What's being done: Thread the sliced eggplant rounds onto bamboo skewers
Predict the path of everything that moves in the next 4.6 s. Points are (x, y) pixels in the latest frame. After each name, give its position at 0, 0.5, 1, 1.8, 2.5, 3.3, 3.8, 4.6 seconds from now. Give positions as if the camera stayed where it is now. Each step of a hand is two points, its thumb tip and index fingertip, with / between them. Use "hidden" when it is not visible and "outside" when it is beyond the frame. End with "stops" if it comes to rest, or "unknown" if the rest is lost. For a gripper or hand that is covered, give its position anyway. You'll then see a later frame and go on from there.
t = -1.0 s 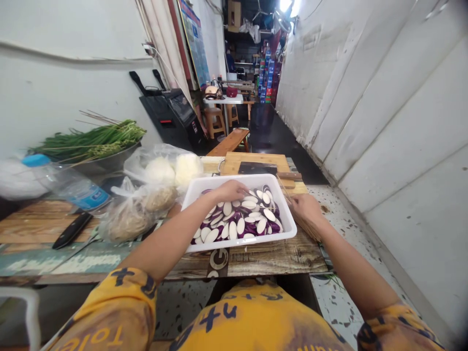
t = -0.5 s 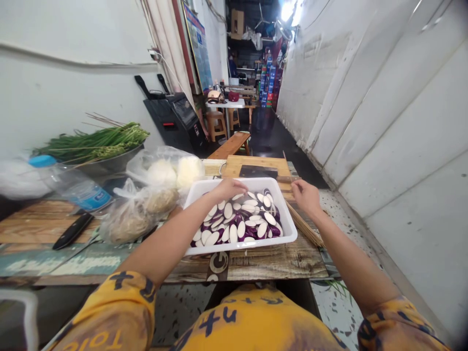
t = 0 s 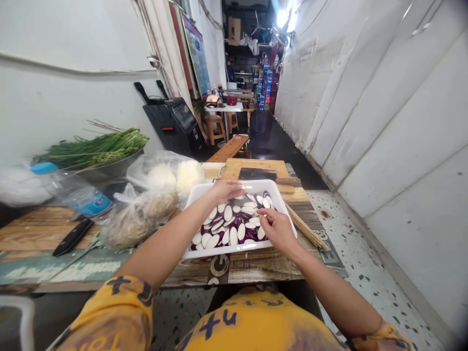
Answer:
left hand: (242, 187)/(240, 185) (241, 184)/(241, 183) (241, 184)/(241, 183) (236, 191)/(239, 191) (243, 206)/(243, 205) (240, 185)/(242, 185) (240, 183)/(242, 183) (243, 186)/(245, 185)

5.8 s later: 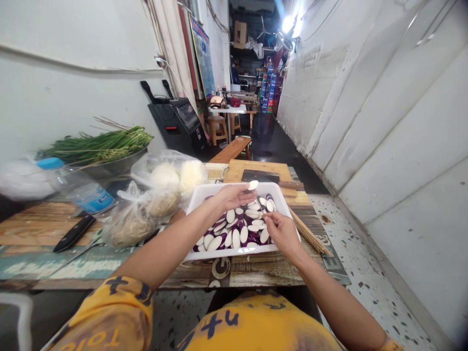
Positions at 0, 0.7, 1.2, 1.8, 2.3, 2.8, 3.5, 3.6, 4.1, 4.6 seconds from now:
bamboo skewer: (259, 205) (258, 200) (261, 186) (256, 189) (247, 195) stops
eggplant slice: (253, 185) (251, 181) (270, 197) (267, 200) (261, 204) stops
eggplant slice: hidden hidden hidden (241, 187) (231, 175) (227, 174) (228, 173) (228, 173) (228, 174) (232, 175)
left hand: (249, 187)/(251, 186) (249, 182)/(250, 182) (255, 194)/(252, 198) (245, 192)/(245, 186) (229, 176)/(230, 172) (227, 175)/(228, 171) (227, 175)/(228, 171) (227, 175)/(229, 171) (228, 175)/(228, 172) (232, 176)/(230, 173)

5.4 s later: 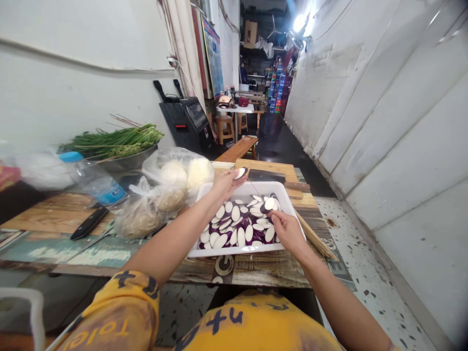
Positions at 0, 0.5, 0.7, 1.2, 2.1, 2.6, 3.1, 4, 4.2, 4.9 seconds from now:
bamboo skewer: (257, 193) (260, 193) (266, 189) (270, 190) (252, 198) (251, 196) (252, 196) (255, 194) (255, 194) (270, 192)
eggplant slice: (269, 204) (270, 203) (276, 201) (278, 200) (265, 206) (266, 205) (266, 205) (267, 204) (267, 204) (278, 200)
eggplant slice: (240, 174) (253, 184) (266, 197) (269, 194) (254, 206) (254, 206) (255, 205) (256, 203) (256, 202) (267, 194)
eggplant slice: hidden hidden hidden hidden (237, 174) (235, 173) (236, 172) (244, 173) (244, 171) (270, 183)
left hand: (240, 171)/(238, 171) (255, 180)/(249, 183) (266, 190)/(265, 194) (261, 212)/(262, 209) (234, 175)/(235, 172) (231, 174)/(233, 170) (232, 174)/(235, 169) (239, 174)/(240, 172) (240, 173)/(241, 172) (254, 184)/(257, 188)

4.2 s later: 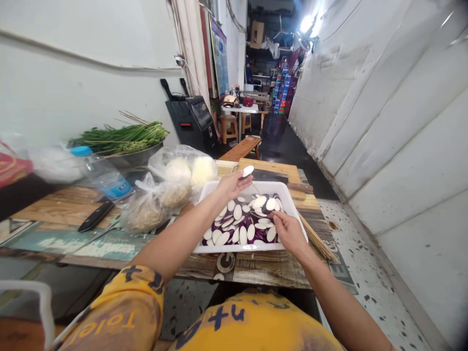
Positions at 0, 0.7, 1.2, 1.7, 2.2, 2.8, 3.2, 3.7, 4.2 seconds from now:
bamboo skewer: (259, 193) (273, 191) (273, 192) (272, 193) (257, 195) (259, 195) (261, 194) (265, 194) (247, 200)
eggplant slice: (271, 204) (281, 200) (281, 200) (281, 200) (269, 204) (270, 204) (272, 205) (275, 202) (260, 204)
eggplant slice: (260, 202) (271, 194) (270, 195) (270, 196) (258, 203) (259, 203) (260, 202) (265, 198) (249, 207)
eggplant slice: (248, 171) (274, 183) (274, 183) (274, 183) (258, 190) (259, 191) (261, 190) (266, 186) (245, 195)
eggplant slice: hidden hidden hidden (255, 187) (240, 172) (241, 172) (246, 174) (258, 181) (235, 195)
left hand: (244, 172)/(246, 171) (258, 183)/(260, 187) (265, 205)/(268, 203) (259, 188)/(262, 187) (237, 172)/(238, 171) (239, 172)/(239, 171) (245, 174)/(244, 173) (259, 179)/(260, 181) unknown
right hand: (274, 216)/(267, 217) (283, 212)/(276, 212) unknown

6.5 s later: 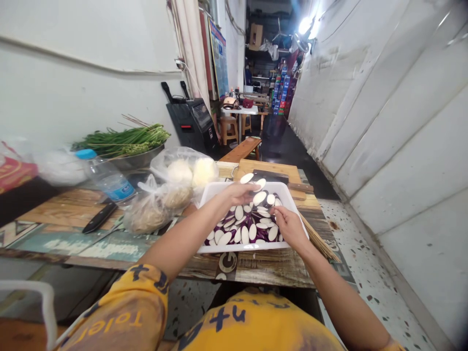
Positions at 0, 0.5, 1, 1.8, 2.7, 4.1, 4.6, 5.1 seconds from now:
bamboo skewer: hidden hidden hidden hidden hidden hidden (267, 210) (259, 205)
eggplant slice: (271, 200) (273, 199) (272, 198) (271, 191) (262, 191) hidden hidden hidden
eggplant slice: (259, 184) (258, 180) (257, 179) (260, 179) (247, 188) hidden hidden hidden
eggplant slice: (246, 178) (248, 177) (248, 177) (251, 175) (237, 192) hidden hidden hidden
eggplant slice: hidden hidden hidden hidden hidden hidden (254, 190) (246, 180)
left hand: (261, 188)/(258, 185) (271, 197)/(268, 197) (265, 184)/(265, 193) (260, 186)/(255, 195) (225, 165)/(228, 172) (266, 220)/(266, 219) (254, 192)/(252, 190) (242, 182)/(241, 181)
right hand: (276, 210)/(271, 215) (276, 210)/(271, 214) (277, 210)/(271, 213) (279, 206)/(275, 212) (272, 198)/(272, 202) (307, 211)/(307, 218) (280, 218)/(273, 216) (274, 226)/(267, 219)

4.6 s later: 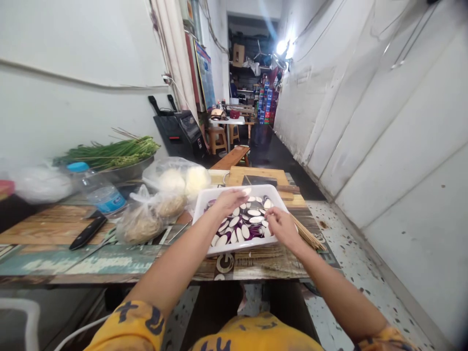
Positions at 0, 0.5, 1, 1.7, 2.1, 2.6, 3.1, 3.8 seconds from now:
bamboo skewer: (259, 208) (251, 205) (250, 203) (252, 203) (254, 193) (269, 193) (263, 191) (254, 204)
eggplant slice: (246, 192) (238, 183) (237, 182) (241, 184) (257, 193) (273, 195) (270, 196) (259, 205)
left hand: (246, 193)/(244, 191) (235, 186)/(234, 184) (235, 184)/(233, 184) (239, 186)/(238, 186) (253, 194)/(252, 194) (258, 232)/(252, 229) (256, 206)/(254, 204) (236, 187)/(234, 186)
right hand: (271, 214)/(265, 213) (266, 221)/(259, 217) (266, 220)/(259, 216) (265, 219)/(258, 217) (263, 212)/(256, 211) (278, 207)/(273, 207) (275, 210)/(270, 209) (269, 219)/(262, 219)

